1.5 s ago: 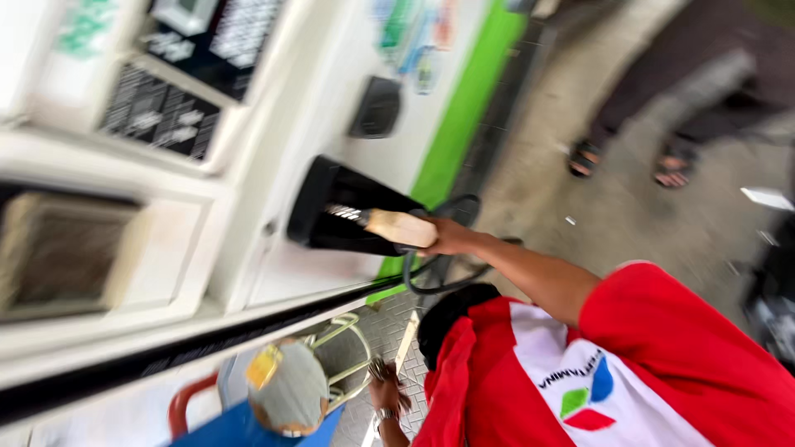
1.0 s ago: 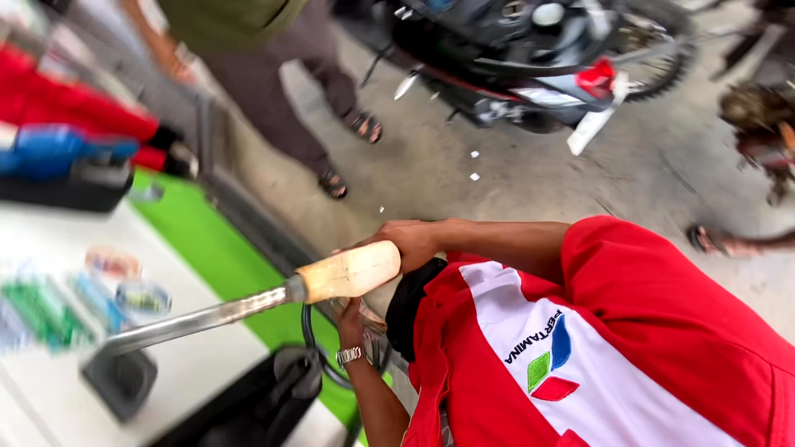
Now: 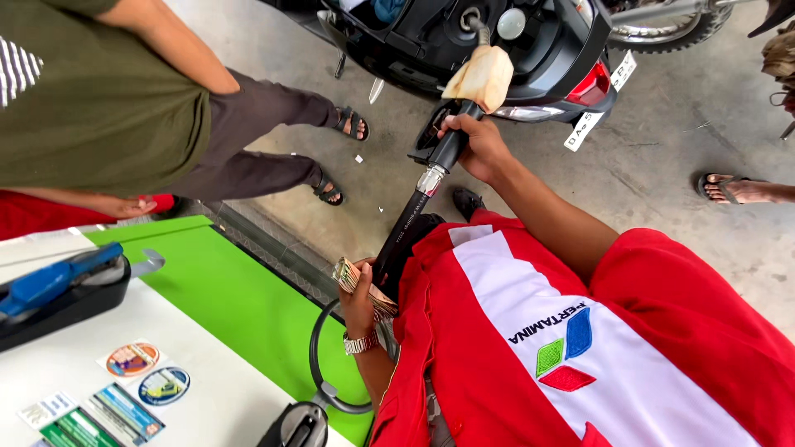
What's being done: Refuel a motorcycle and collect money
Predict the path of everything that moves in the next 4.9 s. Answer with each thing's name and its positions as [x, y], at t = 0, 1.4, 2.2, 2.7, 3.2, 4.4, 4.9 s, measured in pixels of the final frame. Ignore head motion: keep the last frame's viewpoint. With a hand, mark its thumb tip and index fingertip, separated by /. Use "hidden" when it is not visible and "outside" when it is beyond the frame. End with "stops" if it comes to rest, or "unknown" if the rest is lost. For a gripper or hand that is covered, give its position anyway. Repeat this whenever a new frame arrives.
fuel nozzle with cream cover and black hose: [477, 84] [443, 67] [443, 67] [443, 67] [443, 67] [451, 58] [442, 72]
thick stack of banknotes: [361, 287] [334, 259] [342, 261] [362, 264] [364, 263] [375, 242] [383, 255]
green 20,000 rupiah note: hidden [256, 240] [256, 240] [256, 240] [293, 208] [338, 295] [346, 300]
left hand: [367, 265]/[376, 260] [346, 242]/[352, 247] [351, 238]/[359, 234] [372, 242]/[372, 237] [377, 244]/[373, 230] [386, 238]/[386, 230] [394, 253]/[387, 241]
right hand: [447, 120]/[449, 122] [446, 175]/[449, 175] [517, 219]/[525, 218] [404, 140]/[398, 132] [339, 171]/[348, 176] [451, 73]/[449, 92] [438, 85]/[433, 100]

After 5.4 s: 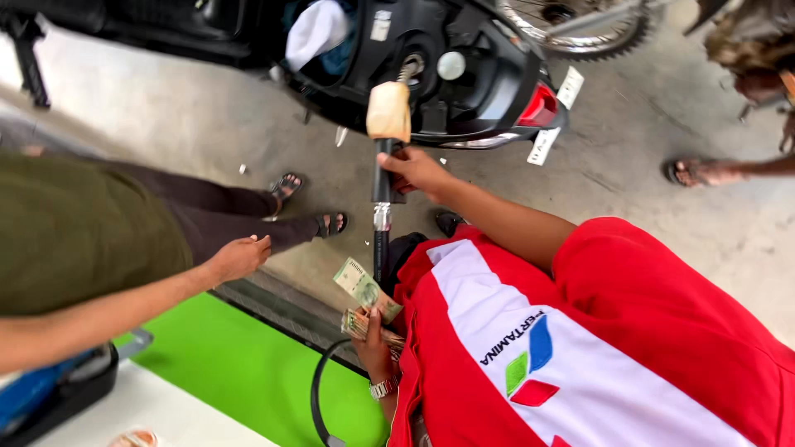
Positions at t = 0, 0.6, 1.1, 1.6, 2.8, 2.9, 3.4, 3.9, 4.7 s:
fuel nozzle with cream cover and black hose: [389, 117] [389, 120] [381, 121] [383, 120] [385, 131] [388, 150] [392, 156] [393, 146] [395, 142]
thick stack of banknotes: [369, 330] [363, 330] [368, 327] [370, 328] [381, 302] [378, 296] [367, 312] stops
green 20,000 rupiah note: [366, 289] [368, 291] [357, 300] [357, 293] [375, 287] [366, 299] [339, 351] stops
left hand: [374, 313]/[366, 308] [371, 312]/[358, 306] [372, 310]/[362, 306] [375, 310]/[369, 307] [409, 311]/[402, 292] [406, 301]/[400, 287] [379, 306]/[381, 301] stops
right hand: [380, 158]/[385, 165] [392, 170]/[390, 178] [370, 167]/[378, 175] [369, 170]/[381, 178] [386, 177]/[388, 179] [388, 183]/[384, 182] [391, 182]/[393, 183] [392, 180]/[393, 179] [393, 177]/[396, 173]

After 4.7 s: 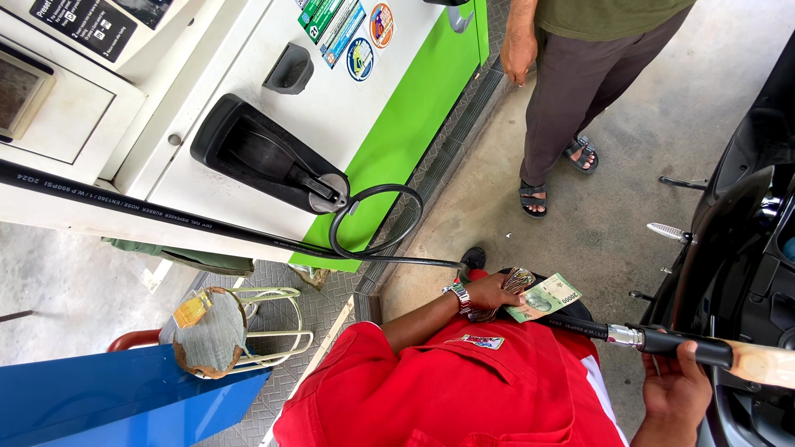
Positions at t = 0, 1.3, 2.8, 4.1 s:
fuel nozzle with cream cover and black hose: [753, 361] [735, 405] [394, 200] hidden
thick stack of banknotes: [515, 283] [502, 300] [296, 283] [461, 360]
green 20,000 rupiah note: [543, 298] [531, 317] [311, 278] [449, 374]
left hand: [524, 301]/[522, 295] [514, 322]/[511, 314] [303, 287]/[304, 287] [463, 366]/[479, 362]
right hand: [686, 341]/[682, 339] [682, 373]/[687, 380] [355, 236]/[371, 220] [458, 379]/[465, 374]

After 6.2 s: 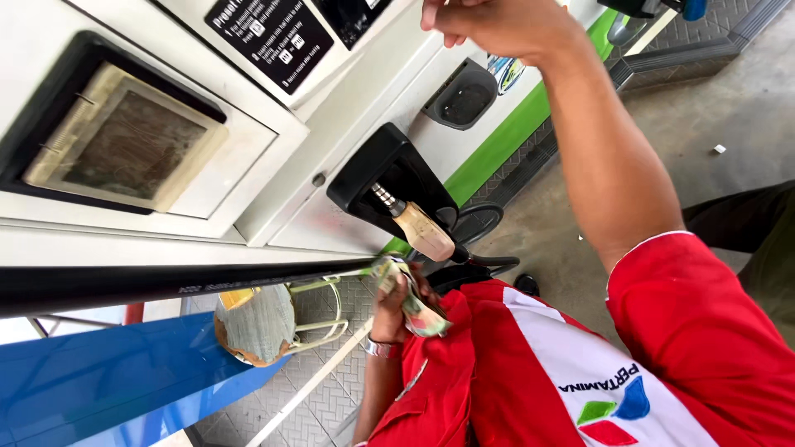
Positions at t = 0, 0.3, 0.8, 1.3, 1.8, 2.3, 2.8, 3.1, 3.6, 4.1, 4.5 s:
fuel nozzle with cream cover and black hose: [425, 233] [425, 233] [425, 233] [440, 264] outside outside outside outside outside outside outside
thick stack of banknotes: [405, 296] [400, 285] [374, 308] [387, 309] [512, 395] outside outside outside outside outside outside
green 20,000 rupiah note: [420, 310] [416, 300] [390, 321] [389, 324] [496, 400] outside outside outside outside hidden hidden
left hand: [405, 275]/[420, 265] [394, 270]/[408, 261] [366, 290]/[389, 284] [389, 289]/[413, 292] [537, 399]/[547, 409] outside outside outside outside outside outside
right hand: [433, 9]/[433, 12] outside [454, 240]/[444, 199] [453, 285]/[478, 244] outside outside outside outside outside outside outside

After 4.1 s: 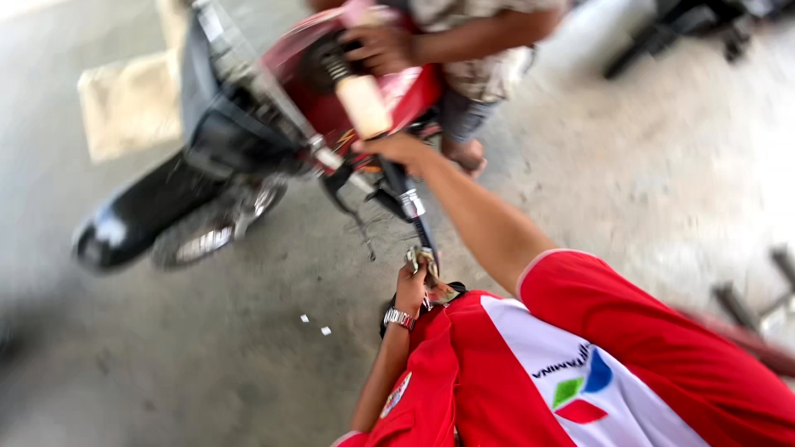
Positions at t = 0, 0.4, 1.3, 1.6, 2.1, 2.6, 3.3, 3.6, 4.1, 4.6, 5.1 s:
fuel nozzle with cream cover and black hose: [365, 109] [350, 93] [369, 79] [368, 87] [357, 137] [308, 194] [189, 249] [130, 297] [84, 316] [63, 294] [103, 353]
thick stack of banknotes: [427, 272] [421, 260] [450, 245] [460, 248] [440, 284] [409, 311] [347, 356] [318, 403] [284, 422] outside outside
green 20,000 rupiah note: hidden hidden hidden hidden [454, 294] [426, 319] [368, 352] [340, 394] [304, 413] outside outside
left hand: [422, 258]/[430, 262] [418, 244]/[424, 245] [439, 234]/[442, 225] [446, 236]/[449, 229] [431, 270]/[441, 265] [398, 303]/[405, 290] [327, 355]/[333, 334] [294, 407]/[299, 381] [253, 426]/[262, 402] outside outside
right hand: [354, 146]/[374, 148] [349, 139]/[366, 142] [362, 132]/[369, 135] [365, 142]/[373, 145] [352, 180]/[361, 181] [303, 223]/[329, 217] [210, 285]/[216, 272] [156, 344]/[167, 323] [113, 349]/[143, 323] [129, 350]/[153, 297] outside/[197, 425]

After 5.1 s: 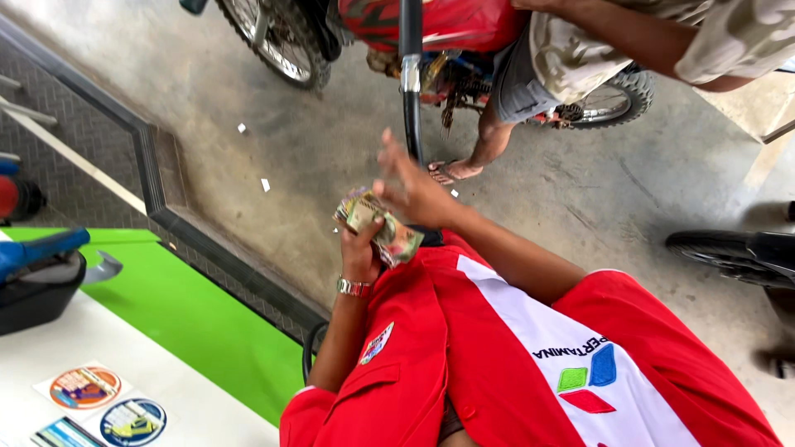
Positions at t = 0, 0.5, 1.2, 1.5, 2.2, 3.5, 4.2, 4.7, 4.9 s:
thick stack of banknotes: [375, 226] [374, 203] [364, 223] [365, 220] [364, 223] [371, 227] [375, 225] [390, 229] [385, 233]
green 20,000 rupiah note: [388, 233] [392, 211] [390, 218] [388, 213] [403, 219] [423, 210] [561, 71] [571, 12] [562, 5]
tan 5,000 rupiah note: hidden hidden hidden hidden hidden [384, 230] [522, 73] [520, 27] [515, 11]
left hand: [384, 219]/[373, 203] [386, 198]/[385, 192] [389, 212]/[381, 206] [389, 209]/[378, 205] [389, 211]/[378, 213] [384, 213]/[368, 213] [393, 216]/[376, 213] [408, 227]/[392, 227] [399, 229]/[387, 227]
right hand: [378, 183]/[390, 134] [399, 222]/[400, 198] [393, 209]/[388, 209] [402, 207]/[399, 195] [392, 216]/[401, 213] [409, 213]/[415, 205] [558, 58]/[544, 56] [550, 14]/[550, 16] [571, 42]/[564, 43]

